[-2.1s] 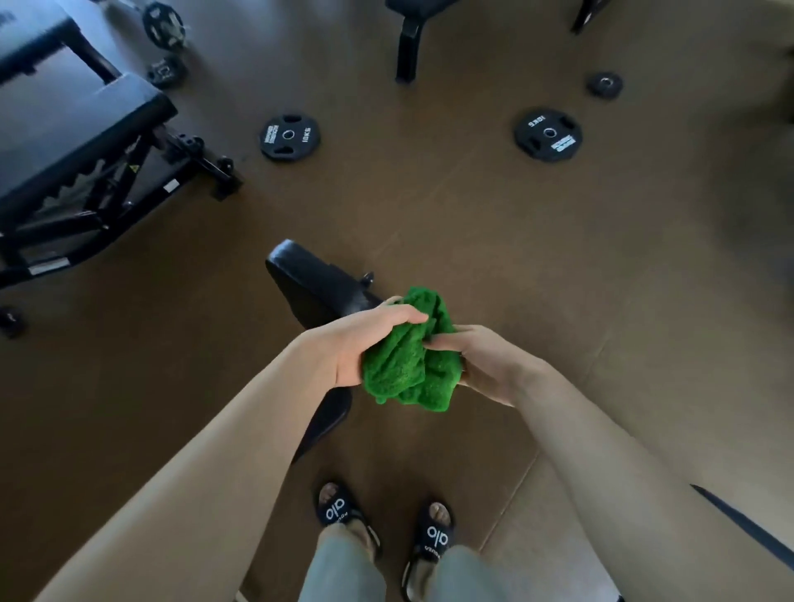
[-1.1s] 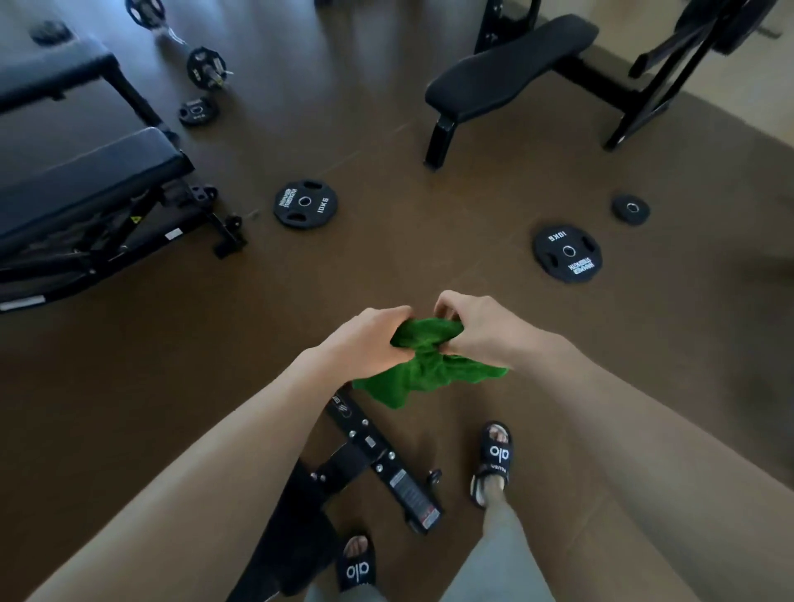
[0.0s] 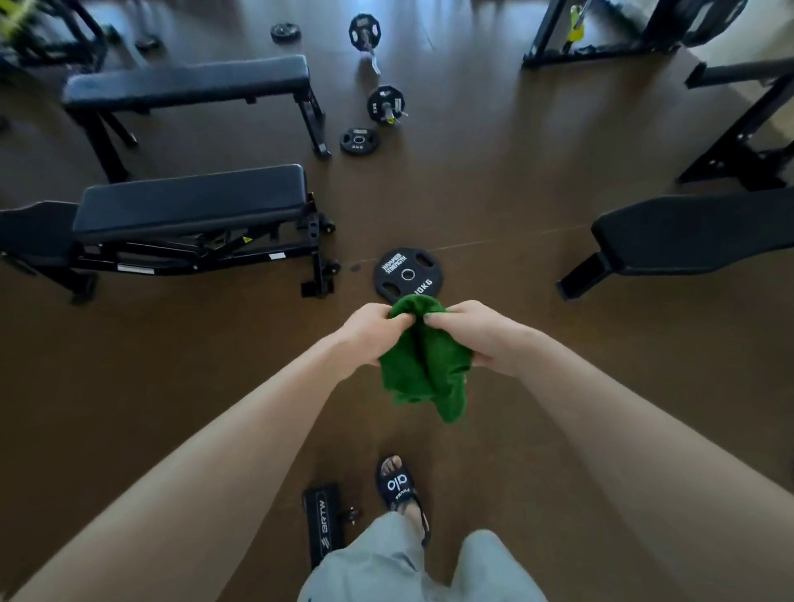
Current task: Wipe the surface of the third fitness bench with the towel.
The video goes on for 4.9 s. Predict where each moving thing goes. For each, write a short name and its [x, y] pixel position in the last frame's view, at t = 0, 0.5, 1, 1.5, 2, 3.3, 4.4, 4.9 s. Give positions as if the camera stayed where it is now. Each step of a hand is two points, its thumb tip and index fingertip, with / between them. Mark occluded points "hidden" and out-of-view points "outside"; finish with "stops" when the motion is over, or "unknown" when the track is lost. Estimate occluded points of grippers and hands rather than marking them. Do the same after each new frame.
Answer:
green towel: [424, 356] [307, 199] [250, 134] [257, 168] [275, 185] [284, 189] [285, 201] [289, 185]
left hand: [411, 313]/[413, 331] [296, 175]/[304, 180] [218, 117]/[232, 114] [207, 150]/[210, 142] [247, 195]/[245, 185] [249, 200]/[250, 192] stops
right hand: [426, 319]/[424, 335] [331, 176]/[324, 185] [252, 135]/[243, 129] [260, 156]/[257, 152] [278, 198]/[270, 194] [274, 191]/[282, 181] [272, 202]/[283, 193] [277, 187]/[284, 177]

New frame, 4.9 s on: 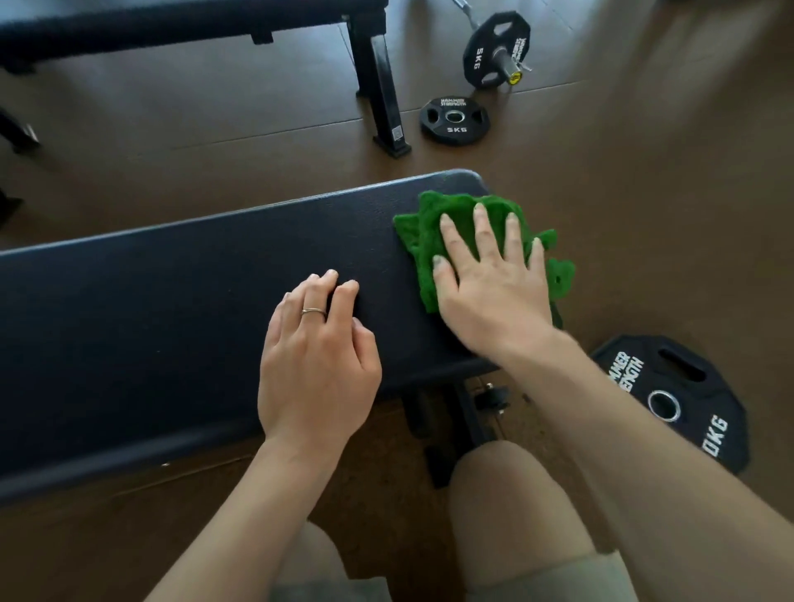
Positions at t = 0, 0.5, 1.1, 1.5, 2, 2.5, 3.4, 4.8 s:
green towel: [478, 248] [416, 196] [472, 221] [460, 202] [413, 280] [337, 298] [318, 336] [268, 289]
left hand: [348, 320]/[340, 287] [350, 320]/[341, 288] [345, 320]/[339, 294] [343, 321]/[340, 296] [271, 305]/[263, 269] [179, 328]/[166, 320] [159, 336]/[165, 319] [158, 336]/[160, 315]
right hand: [440, 260]/[447, 217] [370, 206]/[365, 172] [456, 240]/[459, 199] [431, 203]/[433, 169] [362, 318]/[349, 265] [296, 342]/[271, 294] [315, 412]/[267, 352] [230, 338]/[198, 302]

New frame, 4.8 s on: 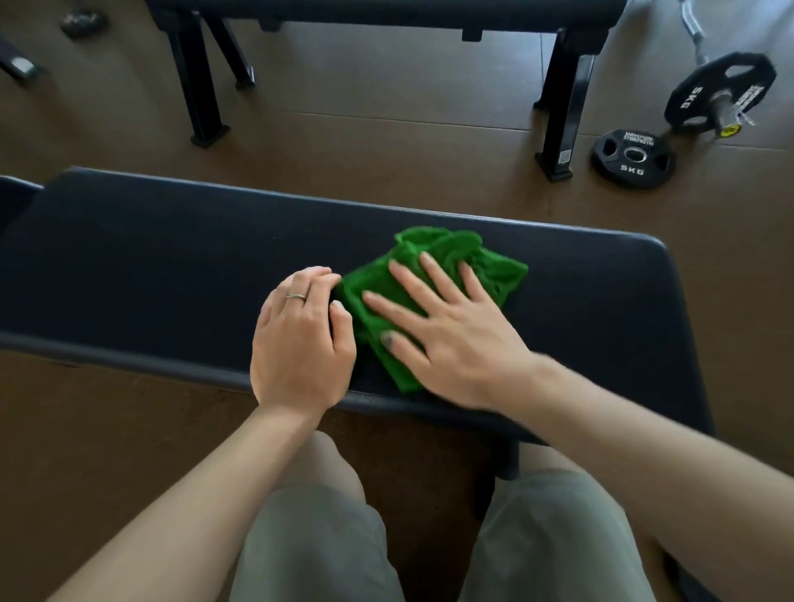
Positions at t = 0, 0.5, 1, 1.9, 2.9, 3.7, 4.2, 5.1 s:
green towel: [428, 295] [583, 247] [505, 247] [478, 297] [349, 353] [310, 336] [279, 332] [427, 222]
left hand: [330, 301]/[332, 281] [332, 301]/[331, 280] [327, 306]/[330, 282] [323, 307]/[333, 282] [178, 276]/[187, 306] [181, 276]/[200, 299] [177, 277]/[188, 303] [174, 276]/[184, 305]
right hand: [385, 326]/[367, 283] [537, 255]/[538, 218] [467, 262]/[465, 221] [427, 338]/[421, 286] [325, 415]/[316, 351] [270, 384]/[284, 307] [246, 374]/[239, 314] [371, 212]/[398, 198]

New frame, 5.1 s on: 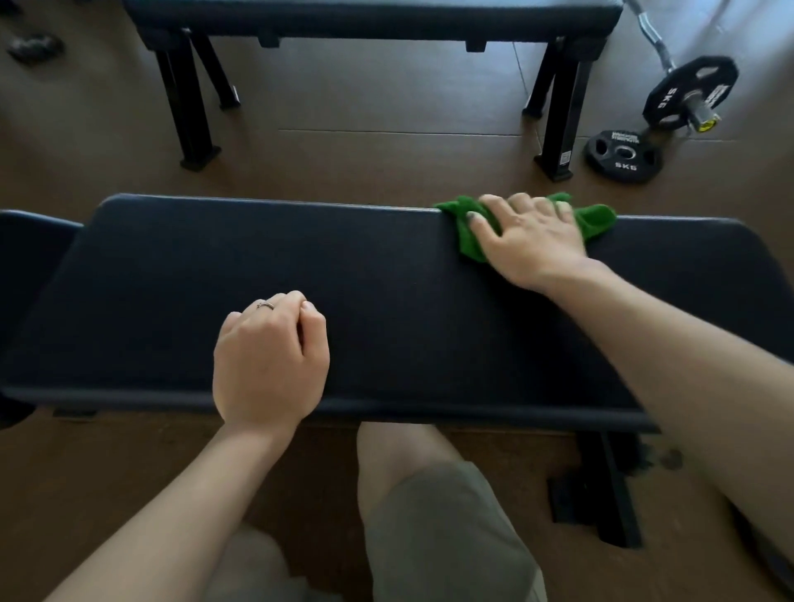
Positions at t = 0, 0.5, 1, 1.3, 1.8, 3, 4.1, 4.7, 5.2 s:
green towel: [524, 223] [398, 238] [392, 269] [421, 326] [335, 340] [373, 344] [295, 219] [235, 222] [162, 250]
left hand: [296, 302]/[306, 333] [296, 303]/[303, 336] [295, 297]/[305, 329] [161, 278]/[178, 315] [157, 288]/[177, 327] [150, 294]/[169, 333] [142, 293]/[157, 328] [133, 292]/[151, 325] [12, 291]/[55, 286]
right hand: [469, 218]/[481, 202] [364, 259]/[360, 216] [341, 316]/[336, 262] [375, 386]/[357, 318] [301, 414]/[282, 348] [375, 424]/[330, 363] [270, 233]/[268, 196] [203, 257]/[194, 217] [105, 291]/[105, 247]

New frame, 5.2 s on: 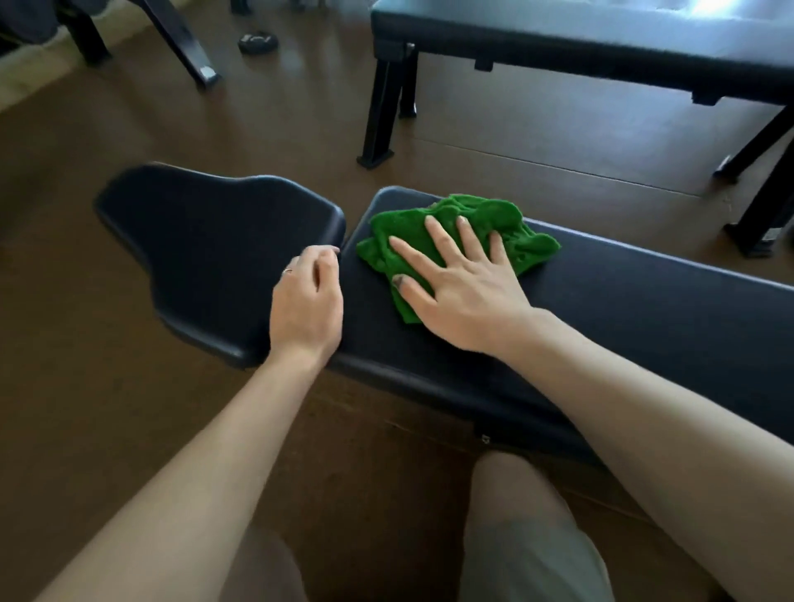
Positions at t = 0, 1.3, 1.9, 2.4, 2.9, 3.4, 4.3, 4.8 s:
green towel: [452, 248] [393, 303] [365, 252] [364, 241] [509, 226] [384, 238] [346, 282] [236, 217]
left hand: [320, 254]/[340, 256] [290, 257]/[334, 252] [262, 293]/[314, 288] [286, 296]/[331, 289] [305, 290]/[333, 287] [305, 280]/[326, 301] [159, 259]/[156, 273] [156, 260]/[145, 268]
right hand: [398, 275]/[395, 233] [345, 346]/[356, 287] [301, 278]/[310, 266] [306, 256]/[332, 274] [468, 210]/[487, 205] [321, 257]/[325, 234] [290, 345]/[301, 291] [196, 203]/[210, 211]

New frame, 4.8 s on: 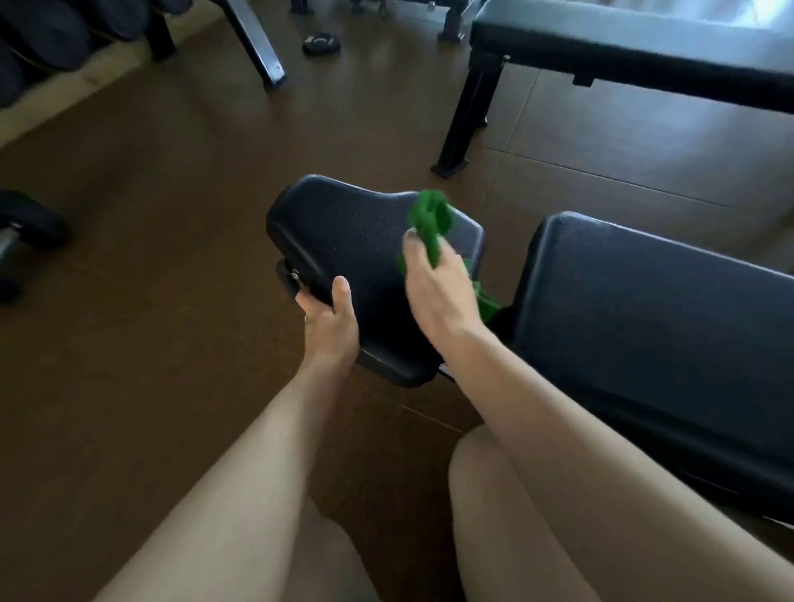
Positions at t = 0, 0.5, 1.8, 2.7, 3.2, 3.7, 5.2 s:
green towel: [437, 242] [412, 219] [458, 227] [408, 213] [384, 200] [334, 189] [380, 270]
left hand: [335, 278]/[307, 282] [325, 280]/[316, 283] [313, 264]/[343, 289] [310, 265]/[335, 292] [311, 267]/[330, 295] [306, 293]/[319, 298] [264, 210]/[278, 205]
right hand: [410, 227]/[400, 232] [374, 216]/[388, 190] [440, 219]/[465, 210] [371, 214]/[377, 186] [351, 211]/[357, 186] [296, 197]/[295, 173] [344, 292]/[343, 251]

